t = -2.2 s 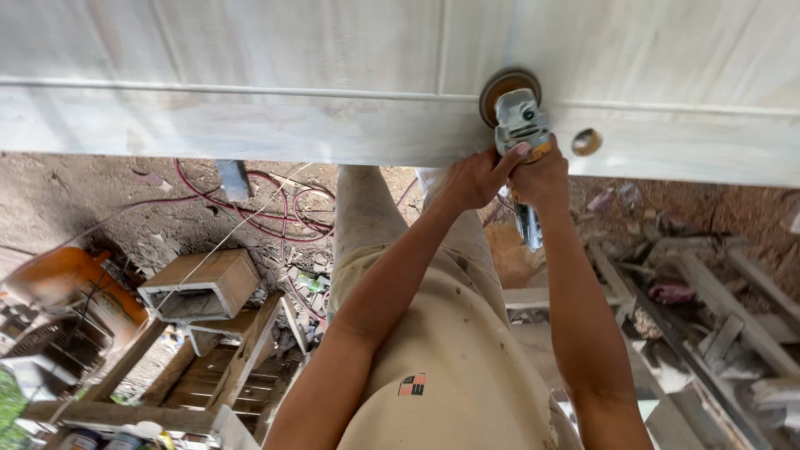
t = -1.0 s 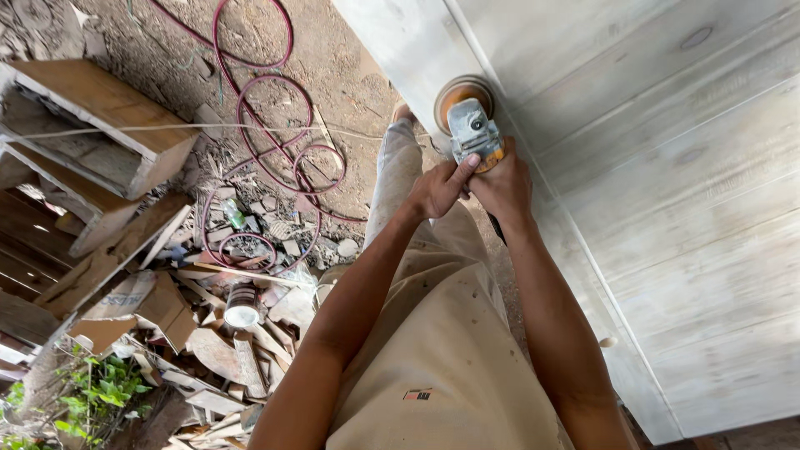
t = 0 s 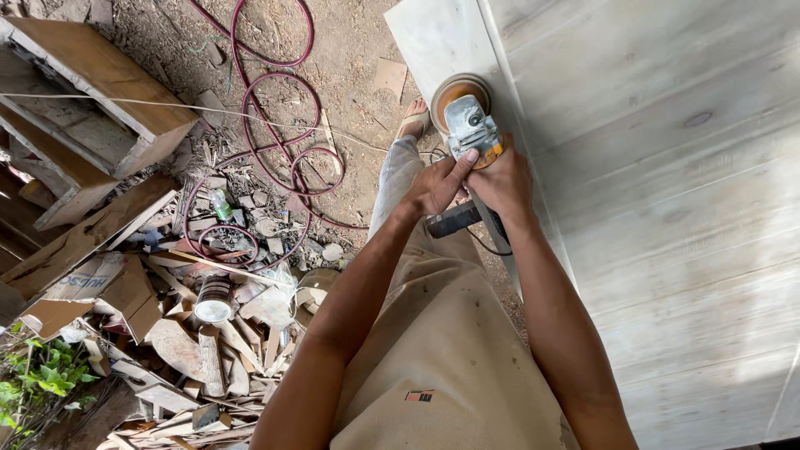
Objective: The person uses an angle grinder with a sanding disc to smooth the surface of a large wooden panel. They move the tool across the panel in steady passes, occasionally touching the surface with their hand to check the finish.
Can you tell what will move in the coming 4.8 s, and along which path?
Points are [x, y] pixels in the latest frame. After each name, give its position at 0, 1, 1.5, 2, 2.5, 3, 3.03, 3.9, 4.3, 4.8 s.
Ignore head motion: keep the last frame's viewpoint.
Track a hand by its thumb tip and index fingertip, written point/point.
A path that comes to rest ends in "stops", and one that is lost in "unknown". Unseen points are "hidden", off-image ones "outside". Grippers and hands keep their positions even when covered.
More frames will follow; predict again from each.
orange and gray angle grinder with sanding disc: [475, 140] [511, 235] [502, 214] [525, 283] [526, 357] [518, 256] [516, 249] [501, 306] [533, 363] [517, 262]
left hand: [470, 149]/[462, 179] [511, 254]/[480, 255] [499, 227]/[475, 238] [527, 301]/[490, 306] [534, 375]/[490, 355] [519, 269]/[485, 273] [516, 260]/[485, 265] [504, 323]/[466, 312] [513, 349]/[526, 328] [469, 69]/[456, 8]
right hand: [464, 166]/[490, 142] [496, 251]/[516, 239] [488, 235]/[509, 227] [505, 296]/[527, 289] [504, 351]/[506, 346] [498, 268]/[523, 264] [497, 261]/[521, 257] [481, 311]/[501, 309] [518, 352]/[524, 355] [496, 265]/[520, 272]

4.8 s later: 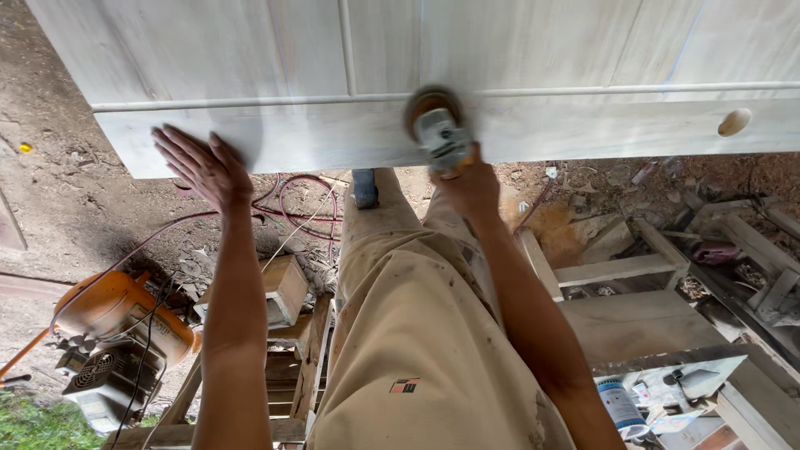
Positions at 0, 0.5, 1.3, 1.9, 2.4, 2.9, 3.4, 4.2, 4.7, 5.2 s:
orange and gray angle grinder with sanding disc: [446, 145] [490, 165] [540, 147] [330, 143] [391, 48] outside outside [393, 4] [400, 19] [400, 44]
left hand: [210, 132]/[159, 125] [240, 125]/[188, 121] [501, 194]/[496, 183] [315, 162]/[340, 168] [335, 82]/[353, 108] outside outside unknown
right hand: [430, 173]/[465, 144] [469, 190]/[502, 168] [510, 170]/[534, 159] [329, 171]/[354, 125] [383, 90]/[406, 18] outside outside [403, 44]/outside [406, 57]/outside [409, 86]/[415, 1]

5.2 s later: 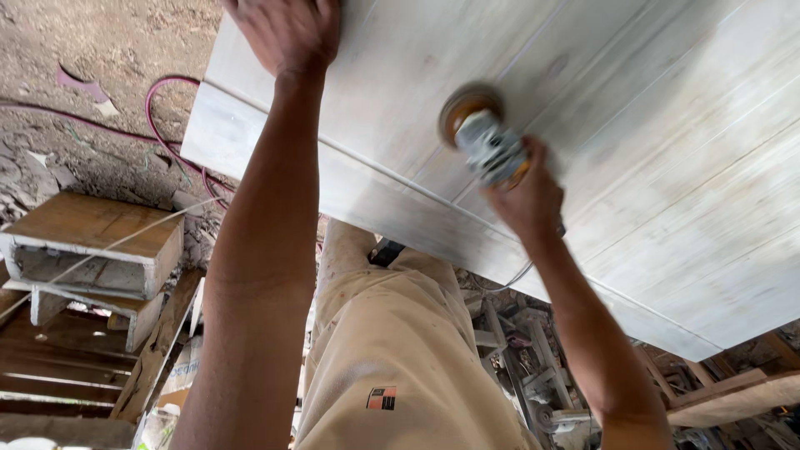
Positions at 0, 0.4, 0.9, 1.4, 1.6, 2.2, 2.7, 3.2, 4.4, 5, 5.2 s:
orange and gray angle grinder with sanding disc: [495, 154] [561, 82] outside [585, 76] [511, 173] [627, 72] [663, 46] [456, 168] [467, 151] [630, 18] outside
right hand: [481, 184]/[526, 140] [541, 123]/[596, 69] outside [564, 113]/[619, 60] [506, 198]/[535, 153] [597, 95]/[660, 50] [620, 70]/[690, 28] [463, 190]/[489, 139] [461, 181]/[493, 130] [594, 54]/outside outside

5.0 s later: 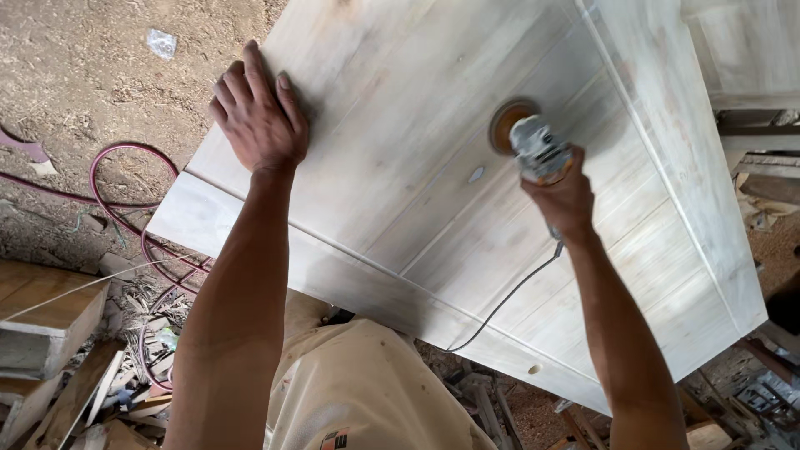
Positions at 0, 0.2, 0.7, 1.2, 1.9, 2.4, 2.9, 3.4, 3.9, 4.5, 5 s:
orange and gray angle grinder with sanding disc: [544, 156] [605, 78] outside outside outside outside outside outside outside outside outside
right hand: [521, 177]/[561, 140] [576, 96]/[623, 64] [593, 18]/outside outside outside outside outside outside outside outside outside

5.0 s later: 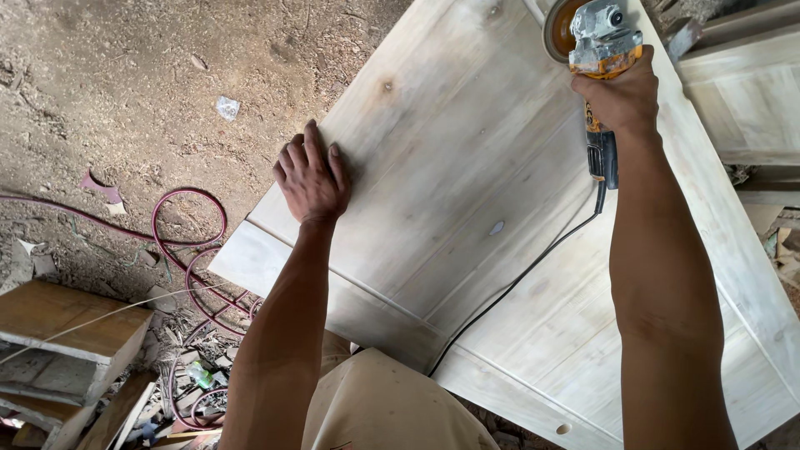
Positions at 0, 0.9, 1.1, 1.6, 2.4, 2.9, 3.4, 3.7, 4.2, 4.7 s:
orange and gray angle grinder with sanding disc: [604, 58] [619, 109] [617, 78] outside [592, 58] [657, 148] [650, 30] outside outside [657, 64]
right hand: [576, 83]/[622, 58] [592, 125]/[634, 110] [588, 101]/[632, 85] [550, 22]/outside [565, 86]/[609, 61] [625, 156]/[637, 145] [613, 48]/[652, 31] [599, 12]/outside outside [625, 82]/[645, 64]

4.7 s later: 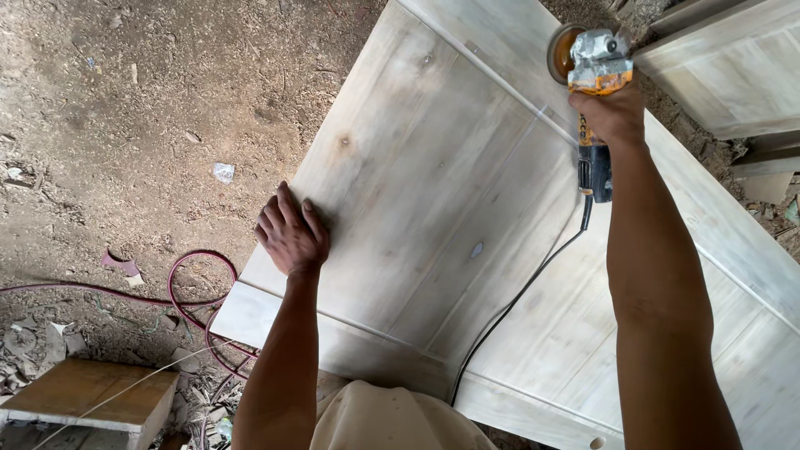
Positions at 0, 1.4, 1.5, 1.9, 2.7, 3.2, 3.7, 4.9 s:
orange and gray angle grinder with sanding disc: [599, 77] [653, 164] [656, 171] [621, 126] [690, 242] [676, 220] [621, 169] [650, 221]
left hand: [307, 200]/[278, 180] [305, 193]/[274, 173] [304, 193]/[274, 174] [305, 192]/[272, 174] [307, 187]/[272, 168] [301, 188]/[264, 171] [305, 184]/[271, 164] [326, 184]/[285, 161]
right hand: [572, 99]/[588, 79] [625, 175]/[658, 178] [626, 181]/[661, 184] [589, 141]/[626, 144] [663, 243]/[691, 255] [648, 229]/[680, 239] [594, 179]/[631, 177] [626, 228]/[659, 233]

